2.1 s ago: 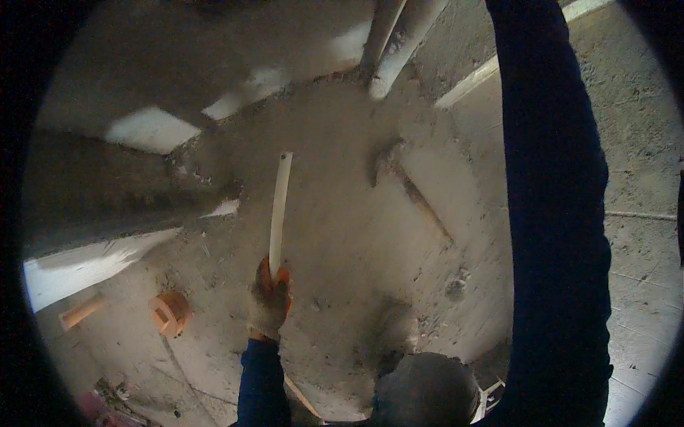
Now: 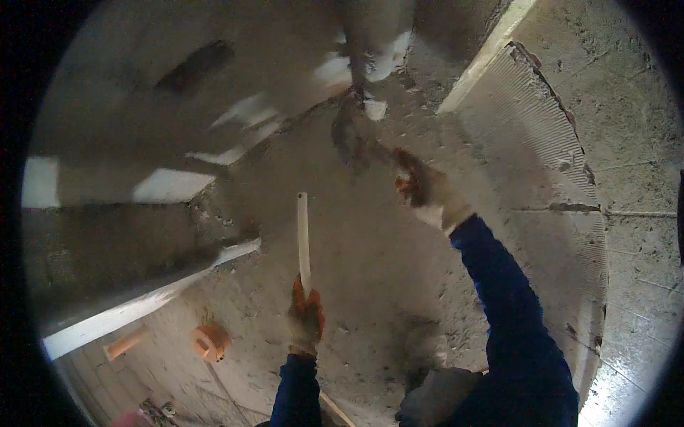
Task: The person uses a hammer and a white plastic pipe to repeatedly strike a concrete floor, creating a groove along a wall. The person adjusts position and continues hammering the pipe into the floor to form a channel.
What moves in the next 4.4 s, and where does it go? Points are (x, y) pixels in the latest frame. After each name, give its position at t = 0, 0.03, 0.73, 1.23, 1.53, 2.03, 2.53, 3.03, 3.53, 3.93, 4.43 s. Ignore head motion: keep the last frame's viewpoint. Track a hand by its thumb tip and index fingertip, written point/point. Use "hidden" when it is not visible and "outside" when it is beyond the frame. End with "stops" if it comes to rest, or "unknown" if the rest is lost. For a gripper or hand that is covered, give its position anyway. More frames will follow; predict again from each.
claw hammer with wooden handle: (390, 165) (391, 159) (395, 167) (381, 198) (409, 228) (461, 181) (444, 157) (461, 160) (453, 162) (441, 166) (427, 212)
short white plastic pipe: (303, 251) (304, 250) (281, 243) (292, 230) (349, 167) (348, 131) (354, 123) (356, 122) (356, 121) (356, 119) (348, 132)
left hand: (312, 291)/(299, 274) (312, 292)/(300, 275) (296, 290)/(279, 271) (299, 278)/(287, 259) (328, 208)/(324, 182) (336, 144)/(328, 136) (338, 136)/(328, 131) (340, 133)/(331, 124) (343, 131)/(332, 123) (344, 127)/(334, 118) (330, 154)/(326, 140)
right hand: (404, 186)/(400, 170) (399, 178)/(396, 166) (400, 186)/(404, 163) (377, 192)/(375, 181) (404, 232)/(395, 227) (445, 181)/(447, 166) (433, 146)/(429, 151) (443, 154)/(437, 157) (437, 149)/(427, 153) (437, 150)/(427, 153) (420, 196)/(408, 202)

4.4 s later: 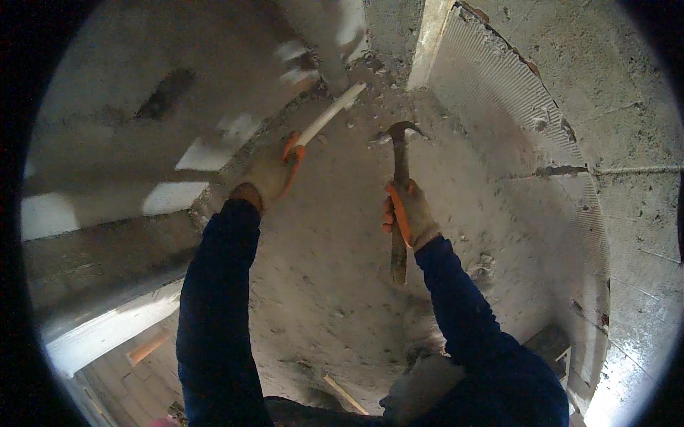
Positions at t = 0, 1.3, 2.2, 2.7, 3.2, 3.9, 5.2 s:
claw hammer with wooden handle: (402, 194) (419, 136) (414, 131) (391, 149) (387, 158) (430, 140) (409, 165)
short white plastic pipe: (315, 127) (318, 115) (326, 123) (322, 120) (319, 120) (318, 119) (327, 115)
left hand: (299, 151)/(297, 138) (306, 130)/(296, 134) (309, 141)/(304, 133) (305, 139)/(298, 137) (302, 132)/(296, 131) (299, 136)/(293, 133) (309, 128)/(302, 129)
right hand: (397, 179)/(387, 186) (399, 133)/(394, 138) (391, 124)/(390, 128) (387, 126)/(380, 135) (371, 137)/(369, 149) (413, 140)/(399, 143) (408, 150)/(401, 153)

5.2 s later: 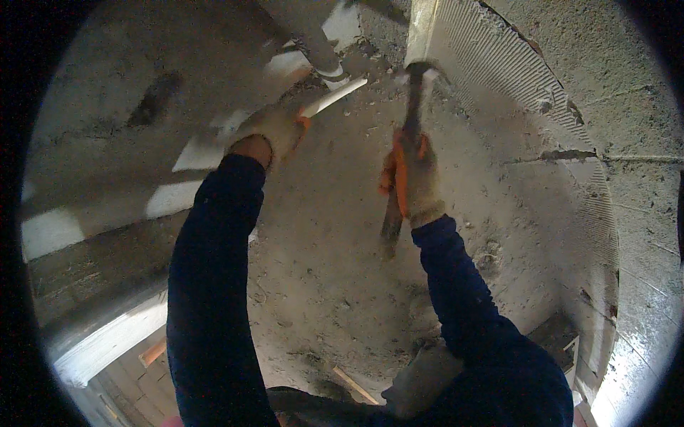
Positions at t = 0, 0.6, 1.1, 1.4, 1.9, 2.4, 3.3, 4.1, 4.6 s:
claw hammer with wooden handle: (407, 152) (425, 107) (405, 119) (413, 122) (405, 131) (404, 172) (393, 131) (418, 100) (400, 117)
short white plastic pipe: (320, 105) (316, 101) (318, 98) (317, 99) (317, 98) (316, 119) (312, 114) (309, 107) (311, 107)
left hand: (301, 119)/(294, 120) (302, 110)/(294, 109) (304, 110)/(293, 116) (302, 108)/(292, 113) (305, 106)/(295, 107) (300, 148)/(293, 137) (296, 130)/(292, 131) (288, 115)/(290, 122) (293, 121)/(288, 133)
right hand: (405, 137)/(398, 140) (407, 106)/(398, 108) (392, 104)/(386, 112) (404, 116)/(394, 124) (391, 116)/(379, 123) (393, 159)/(391, 164) (378, 118)/(392, 112) (397, 100)/(401, 101) (384, 107)/(387, 114)

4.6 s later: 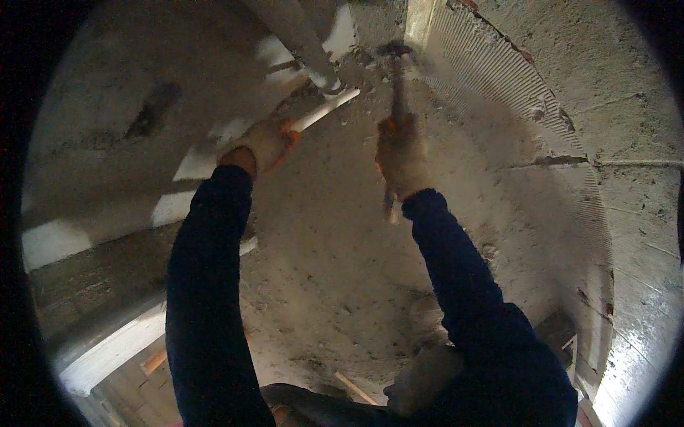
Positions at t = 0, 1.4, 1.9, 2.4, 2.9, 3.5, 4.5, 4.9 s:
claw hammer with wooden handle: (398, 127) (418, 175) (422, 172) (422, 157) (404, 196) (399, 199) (396, 141) (421, 146)
short white plastic pipe: (311, 117) (340, 151) (326, 134) (306, 106) (301, 119) (294, 134) (299, 117) (298, 114)
left hand: (294, 131)/(290, 143) (340, 179)/(325, 166) (322, 157)/(309, 150) (296, 120)/(286, 116) (282, 143)/(280, 133) (280, 151)/(279, 146) (278, 133)/(274, 122) (283, 126)/(272, 124)
right hand: (382, 118)/(385, 125) (409, 178)/(411, 181) (409, 174)/(416, 176) (415, 168)/(421, 169) (388, 185)/(394, 189) (386, 186)/(390, 192) (384, 127)/(383, 131) (406, 130)/(406, 128)

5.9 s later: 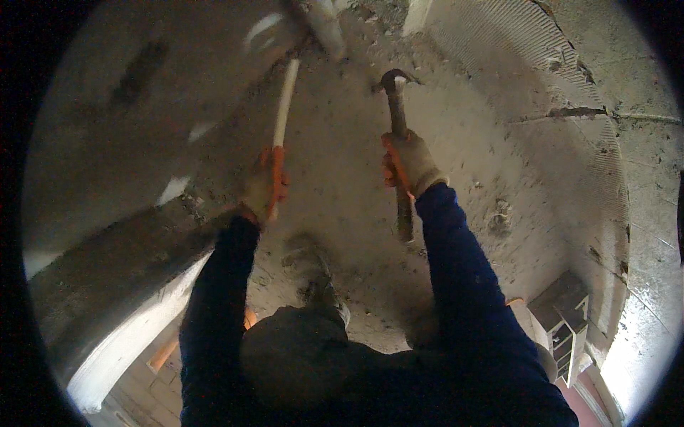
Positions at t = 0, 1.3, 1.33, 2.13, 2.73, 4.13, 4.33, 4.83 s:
claw hammer with wooden handle: (401, 149) (319, 53) (309, 45) (316, 49) (332, 42) (289, 47) (287, 37) (318, 50)
short white plastic pipe: (280, 130) (321, 124) (319, 121) (319, 119) (324, 115) (311, 126) (317, 126) (317, 122)
left hand: (268, 152)/(279, 147) (320, 140)/(330, 146) (319, 139)/(329, 146) (322, 138)/(325, 144) (323, 140)/(334, 139) (312, 140)/(325, 142) (317, 139)/(331, 138) (321, 146)/(332, 137)
right hand: (385, 138)/(388, 144) (321, 70)/(318, 51) (313, 66)/(310, 45) (305, 56)/(320, 47) (333, 56)/(349, 56) (296, 59)/(300, 49) (288, 55)/(292, 40) (310, 55)/(323, 47)

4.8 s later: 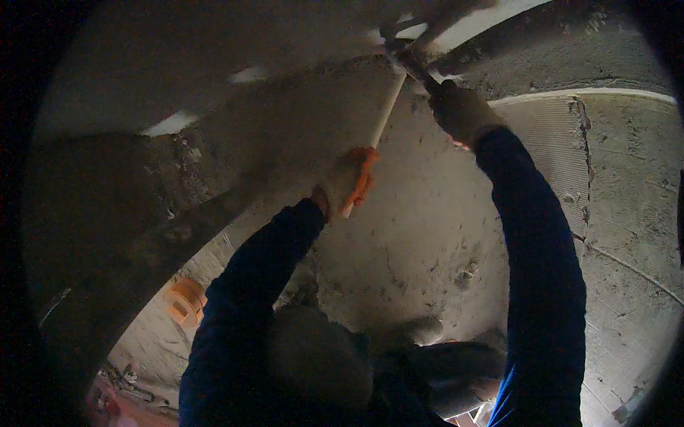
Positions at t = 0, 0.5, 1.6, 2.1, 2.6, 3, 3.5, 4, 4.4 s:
claw hammer with wooden handle: (434, 90) (460, 204) (460, 192) (442, 121) (444, 109) (439, 108) (436, 99) (449, 105) (458, 102)
short white plastic pipe: (375, 140) (402, 142) (375, 144) (377, 143) (384, 140) (385, 145) (387, 151) (379, 144) (377, 138)
left hand: (371, 164)/(378, 159) (388, 151)/(404, 167) (377, 148)/(379, 159) (372, 156)/(370, 159) (383, 157)/(374, 157) (384, 157)/(375, 156) (382, 155)/(380, 165) (369, 148)/(381, 162) (386, 146)/(379, 154)
right hand: (428, 90)/(436, 89) (451, 199)/(453, 204) (447, 187)/(451, 188) (437, 123)/(445, 120) (436, 116)/(446, 112) (430, 110)/(443, 104) (432, 108)/(440, 100) (442, 112)/(449, 110) (447, 112)/(455, 114)

